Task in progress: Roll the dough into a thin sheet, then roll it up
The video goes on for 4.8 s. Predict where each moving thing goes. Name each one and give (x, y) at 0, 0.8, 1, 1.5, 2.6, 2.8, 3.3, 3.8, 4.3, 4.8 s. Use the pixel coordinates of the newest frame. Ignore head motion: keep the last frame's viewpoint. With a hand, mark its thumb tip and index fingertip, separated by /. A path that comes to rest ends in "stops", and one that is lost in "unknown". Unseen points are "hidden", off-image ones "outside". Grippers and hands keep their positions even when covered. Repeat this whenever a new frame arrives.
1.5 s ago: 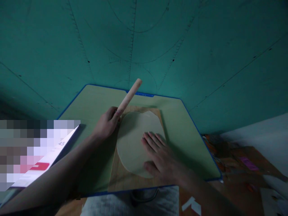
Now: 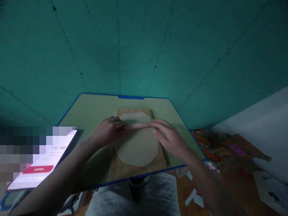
wooden rolling pin: (136, 126) (135, 134) (135, 139) (133, 139) (136, 136) (140, 142) (139, 146) (142, 161) (136, 140) (134, 150)
left hand: (125, 129)/(126, 129) (130, 125)/(127, 115) (131, 136)/(128, 125) (130, 137)/(128, 126) (134, 140)/(132, 126) (134, 162)/(137, 139) (138, 133)/(135, 124) (142, 158)/(140, 137) (127, 136)/(129, 128) (128, 148)/(128, 133)
right hand: (152, 131)/(147, 126) (146, 123)/(146, 113) (145, 132)/(145, 123) (145, 132)/(144, 124) (142, 122)/(141, 115) (144, 133)/(142, 125) (144, 133)/(142, 123) (147, 146)/(146, 132) (148, 122)/(145, 118) (142, 142)/(143, 129)

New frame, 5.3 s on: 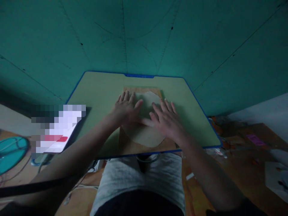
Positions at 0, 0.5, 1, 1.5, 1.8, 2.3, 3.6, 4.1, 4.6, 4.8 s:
wooden rolling pin: (144, 121) (132, 136) (134, 138) (145, 131) (156, 120) (140, 130) (142, 128) (150, 119) (141, 105) (142, 107)
left hand: (140, 113)/(139, 102) (129, 131)/(129, 113) (132, 122)/(131, 105) (142, 120)/(138, 104) (154, 94)/(149, 89) (137, 117)/(136, 104) (129, 125)/(135, 109) (140, 110)/(137, 98) (123, 97)/(126, 94) (124, 96)/(124, 90)
right hand: (149, 115)/(152, 105) (138, 155)/(133, 132) (138, 159)/(136, 130) (150, 134)/(152, 116) (164, 109)/(164, 103) (141, 142)/(142, 123) (145, 154)/(146, 132) (166, 112)/(166, 106) (156, 84)/(155, 88) (157, 92)/(157, 89)

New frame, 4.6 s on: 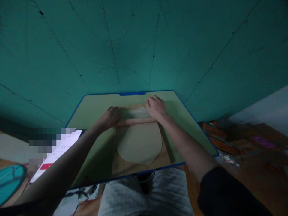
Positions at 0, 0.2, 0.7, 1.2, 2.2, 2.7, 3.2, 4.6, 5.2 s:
wooden rolling pin: (136, 121) (137, 123) (136, 135) (139, 126) (138, 122) (137, 120) (136, 141) (137, 134) (134, 144)
left hand: (119, 115)/(122, 112) (119, 115)/(120, 109) (121, 136)/(120, 125) (128, 120)/(125, 114) (134, 110)/(132, 108) unknown
right hand: (147, 101)/(148, 104) (150, 107)/(150, 104) (150, 124)/(150, 114) (150, 114)/(150, 107) (141, 107)/(139, 105) (140, 108)/(142, 105) (137, 134)/(140, 121) (142, 130)/(141, 119) (145, 152)/(141, 137)

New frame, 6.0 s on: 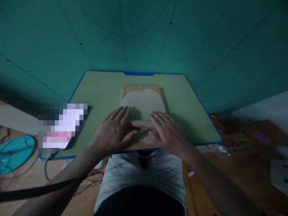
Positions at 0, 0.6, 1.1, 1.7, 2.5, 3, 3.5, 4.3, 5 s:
wooden rolling pin: (141, 124) (141, 126) (142, 130) (143, 130) (141, 124) (138, 132) (136, 138) (144, 119) (148, 116)
left hand: (136, 135)/(131, 112) (138, 144)/(132, 116) (137, 147)/(133, 122) (132, 144)/(134, 120) (134, 128)/(132, 107) (129, 144)/(129, 118) (124, 160)/(124, 126) (137, 109)/(138, 98) (143, 99)/(140, 91)
right hand: (150, 133)/(148, 117) (151, 134)/(149, 119) (153, 141)/(151, 124) (152, 142)/(153, 123) (150, 136)/(149, 117) (149, 148)/(148, 127) (145, 165)/(145, 138) (151, 117)/(153, 105) (156, 107)/(158, 99)

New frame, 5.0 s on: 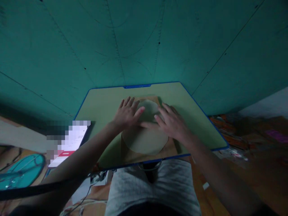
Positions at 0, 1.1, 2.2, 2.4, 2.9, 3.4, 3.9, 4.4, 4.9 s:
wooden rolling pin: (148, 125) (138, 139) (142, 139) (144, 127) (144, 146) (144, 140) (135, 138) (123, 132) (130, 149)
left hand: (142, 109)/(139, 102) (133, 156)/(129, 129) (132, 163)/(140, 143) (133, 126)/(131, 114) (120, 165)/(129, 144) (127, 157)/(130, 136) (121, 150)/(122, 136) (113, 132)/(112, 122) (124, 181)/(119, 151)
right hand: (155, 116)/(156, 108) (141, 159)/(145, 133) (165, 143)/(162, 126) (159, 119)/(157, 110) (167, 160)/(162, 136) (161, 140)/(157, 126) (149, 130)/(147, 117) (129, 113)/(129, 110) (142, 152)/(138, 133)

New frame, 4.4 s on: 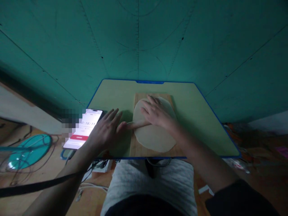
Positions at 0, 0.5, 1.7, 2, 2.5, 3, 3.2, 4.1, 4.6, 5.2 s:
wooden rolling pin: (134, 125) (141, 143) (141, 151) (140, 131) (142, 133) (136, 119) (140, 129) (140, 119) (140, 118) (145, 115)
left hand: (126, 124)/(123, 114) (134, 172)/(131, 144) (132, 171)/(130, 143) (136, 132)/(131, 113) (138, 136)/(133, 118) (131, 108)/(126, 107) (136, 130)/(132, 121) (136, 114)/(130, 104) (134, 108)/(132, 105) (141, 121)/(142, 109)
right hand: (141, 108)/(141, 105) (152, 147)/(149, 129) (149, 176)/(151, 146) (145, 129)/(148, 113) (151, 125)/(150, 113) (146, 100)/(145, 98) (147, 120)/(147, 110) (144, 115)/(147, 104) (143, 118)/(145, 107) (150, 102)/(151, 99)

